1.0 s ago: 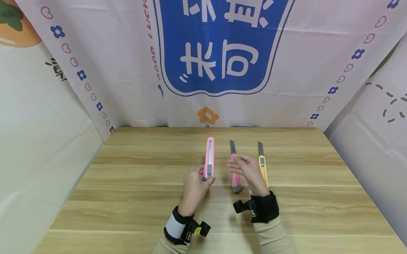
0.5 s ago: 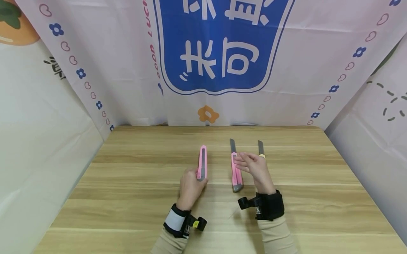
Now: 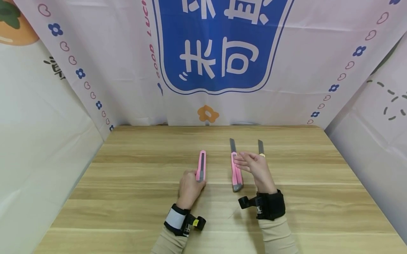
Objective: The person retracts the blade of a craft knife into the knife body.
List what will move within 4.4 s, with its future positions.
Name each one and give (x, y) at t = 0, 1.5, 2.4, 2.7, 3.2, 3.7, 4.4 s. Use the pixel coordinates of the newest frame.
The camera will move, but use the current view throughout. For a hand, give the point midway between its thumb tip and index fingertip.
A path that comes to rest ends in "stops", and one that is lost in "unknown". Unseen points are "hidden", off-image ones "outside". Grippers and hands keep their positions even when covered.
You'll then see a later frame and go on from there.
wide pink craft knife: (237, 173) (237, 173) (236, 169) (236, 169) (236, 162) (228, 158) (227, 160)
left hand: (197, 179) (195, 182) (199, 170) (200, 170) (211, 172) (222, 175) (221, 175)
right hand: (234, 153) (230, 178) (229, 177) (230, 177) (227, 172) (220, 168) (225, 160)

